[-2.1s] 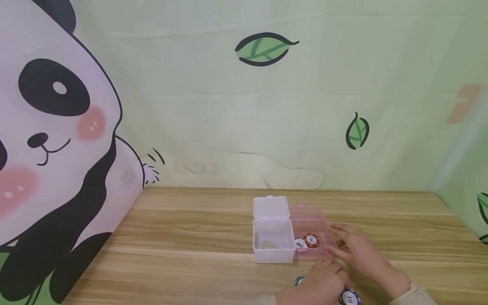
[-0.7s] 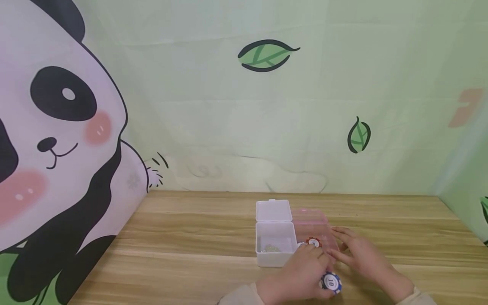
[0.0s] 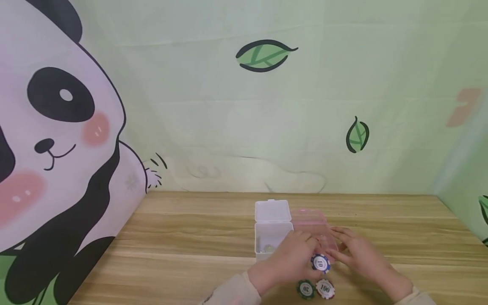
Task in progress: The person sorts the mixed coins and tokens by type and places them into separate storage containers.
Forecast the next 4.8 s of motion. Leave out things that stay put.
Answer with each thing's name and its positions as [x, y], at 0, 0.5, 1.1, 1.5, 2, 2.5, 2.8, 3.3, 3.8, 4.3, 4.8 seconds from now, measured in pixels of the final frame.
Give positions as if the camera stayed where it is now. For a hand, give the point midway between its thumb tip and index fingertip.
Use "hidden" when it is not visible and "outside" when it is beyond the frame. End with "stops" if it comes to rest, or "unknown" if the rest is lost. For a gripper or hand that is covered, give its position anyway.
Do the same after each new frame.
blue 10 poker chip: [321, 263] [314, 250] [312, 241] [310, 242] [308, 246] stops
left hand: [312, 255] [305, 242] [303, 235] [302, 234] [301, 234] [303, 233] [303, 236] [308, 246] [307, 258] [304, 269] [303, 275]

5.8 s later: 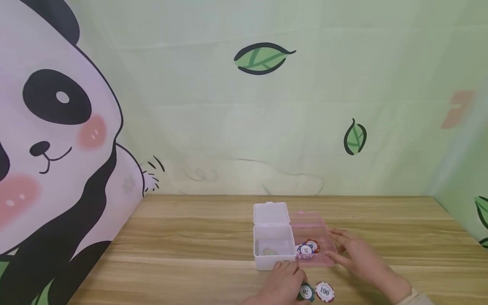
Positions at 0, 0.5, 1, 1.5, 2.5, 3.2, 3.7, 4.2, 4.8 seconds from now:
green 20 poker chip: [306, 292] [306, 294] [306, 295] [307, 295] [310, 288] [312, 276] [310, 260] [308, 248] [310, 241]
left hand: [298, 282] [298, 283] [298, 284] [298, 283] [303, 278] [303, 266] [303, 252] [301, 242] [303, 235]

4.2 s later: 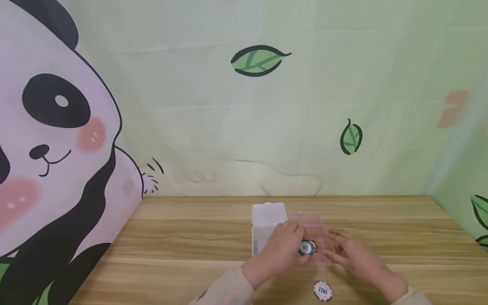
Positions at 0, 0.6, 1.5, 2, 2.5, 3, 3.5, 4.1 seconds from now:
green 20 poker chip: [306, 247] [308, 240] [318, 250] stops
left hand: [298, 242] [301, 234] [303, 235] [302, 233] [305, 236] [303, 242] [306, 254] [312, 269]

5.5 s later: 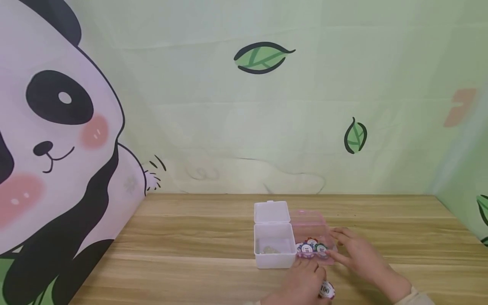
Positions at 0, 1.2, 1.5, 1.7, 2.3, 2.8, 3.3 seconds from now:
white and red 100 poker chip: [326, 290] [327, 293] [328, 293] [328, 291] [325, 283] [320, 271] [312, 254]
left hand: [316, 280] [317, 281] [318, 280] [319, 279] [317, 271] [311, 258] [304, 245]

